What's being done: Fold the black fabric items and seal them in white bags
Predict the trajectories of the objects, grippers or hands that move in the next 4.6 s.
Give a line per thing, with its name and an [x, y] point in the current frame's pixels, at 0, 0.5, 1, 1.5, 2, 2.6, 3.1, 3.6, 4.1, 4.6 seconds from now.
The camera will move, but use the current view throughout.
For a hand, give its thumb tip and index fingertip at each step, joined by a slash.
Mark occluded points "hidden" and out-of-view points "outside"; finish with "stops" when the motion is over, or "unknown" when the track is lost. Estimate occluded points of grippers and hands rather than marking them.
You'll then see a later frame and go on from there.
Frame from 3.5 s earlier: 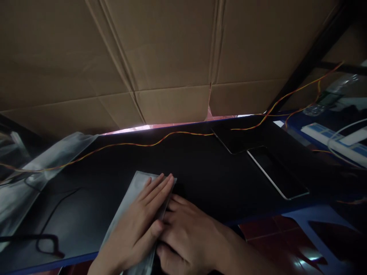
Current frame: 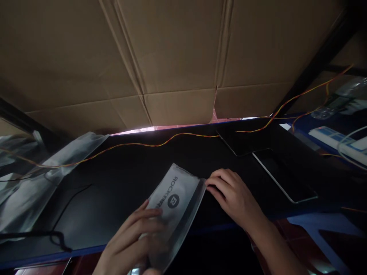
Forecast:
frosted white zip bag with logo: [169, 214] [133, 202] [99, 190] [99, 190] [99, 190] [105, 185] [144, 187] [181, 209] [177, 208] [177, 211]
right hand: [210, 184]/[205, 185] [212, 184]/[204, 175] [212, 183]/[204, 178] [202, 194]/[199, 172] [202, 194]/[199, 173] [202, 193]/[200, 174] [203, 192]/[200, 174] [200, 174]/[196, 175] [198, 205]/[202, 221] [213, 215]/[202, 211]

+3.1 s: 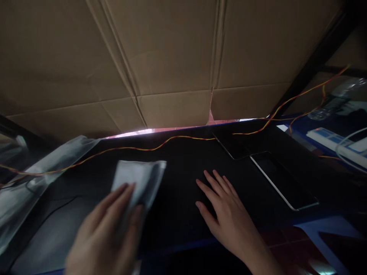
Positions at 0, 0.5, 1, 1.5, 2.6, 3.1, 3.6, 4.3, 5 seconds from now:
frosted white zip bag with logo: [132, 200] [173, 225] [168, 224] [167, 229] [80, 205] [128, 210] [69, 210] stops
black fabric piece: hidden [179, 225] [176, 225] [176, 228] [206, 190] [197, 190] [219, 195] [196, 210] [180, 202]
left hand: [138, 210]/[136, 188] [184, 218]/[184, 188] [174, 210]/[178, 184] [175, 210]/[176, 183] [98, 210]/[112, 191] [124, 217]/[132, 198] unknown
right hand: [199, 202]/[196, 181] [195, 182]/[191, 183] [193, 217]/[197, 236] [209, 228]/[197, 223] [215, 193]/[214, 179] [203, 186]/[199, 185] [247, 175]/[249, 162] [257, 195]/[248, 175] [225, 156]/[222, 159]

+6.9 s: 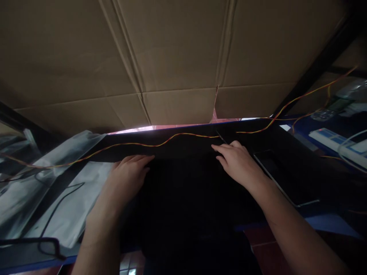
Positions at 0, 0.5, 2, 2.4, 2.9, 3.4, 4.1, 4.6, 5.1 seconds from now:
black fabric piece: [183, 202] [190, 209] [188, 201] [188, 196] [191, 193] [196, 193] [188, 197] [192, 196] [200, 194]
left hand: [146, 165]/[154, 157] [142, 206]/[153, 197] [139, 235]/[157, 211] [151, 214]/[169, 192] [158, 205]/[168, 186] [156, 201]/[160, 190] [166, 212]/[175, 202] [160, 214]/[168, 198] [170, 218]/[177, 200]
right hand: [219, 155]/[210, 148] [236, 184]/[230, 183] [224, 205]/[217, 198] [216, 192]/[211, 184] [224, 183]/[222, 178] [244, 175]/[251, 177] [205, 187]/[195, 182] [230, 181]/[233, 180] [228, 179]/[227, 185]

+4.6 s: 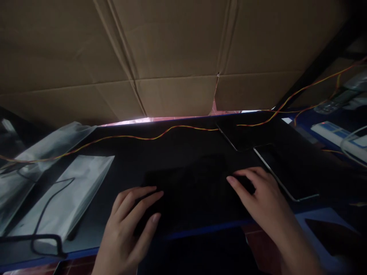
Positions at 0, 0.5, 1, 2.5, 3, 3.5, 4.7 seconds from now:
frosted white zip bag with logo: [69, 196] [69, 196] [69, 196] [69, 196] [131, 202] [145, 213] [146, 207]
black fabric piece: [189, 192] [198, 191] [189, 190] [198, 185] [198, 185] [198, 185] [188, 215]
left hand: [155, 211]/[164, 195] [166, 214]/[174, 196] [165, 210]/[171, 197] unknown
right hand: [229, 176]/[233, 175] [229, 175]/[228, 181] [208, 181]/[199, 168] [238, 196]/[226, 174] [172, 216]/[158, 210] [190, 209]/[175, 216] [178, 244]/[164, 214]

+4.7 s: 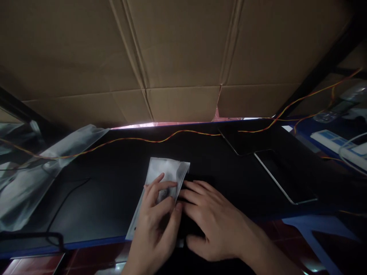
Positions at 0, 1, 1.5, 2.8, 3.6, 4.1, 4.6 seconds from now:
frosted white zip bag with logo: [159, 195] [161, 205] [164, 203] [163, 209] [169, 209] [166, 200] [175, 213]
black fabric piece: [192, 210] [172, 212] [168, 211] [167, 213] [174, 211] [175, 200] hidden
left hand: [174, 204]/[178, 220] [174, 215]/[173, 178] [177, 233]/[178, 181] [179, 249]/[170, 182] [178, 249]/[188, 254] [173, 236]/[185, 242] unknown
right hand: [183, 236]/[170, 208] [163, 223]/[153, 208] [162, 238]/[152, 227] [179, 219]/[175, 190] [192, 211]/[186, 184] [196, 240]/[188, 238] [216, 183]/[211, 185]

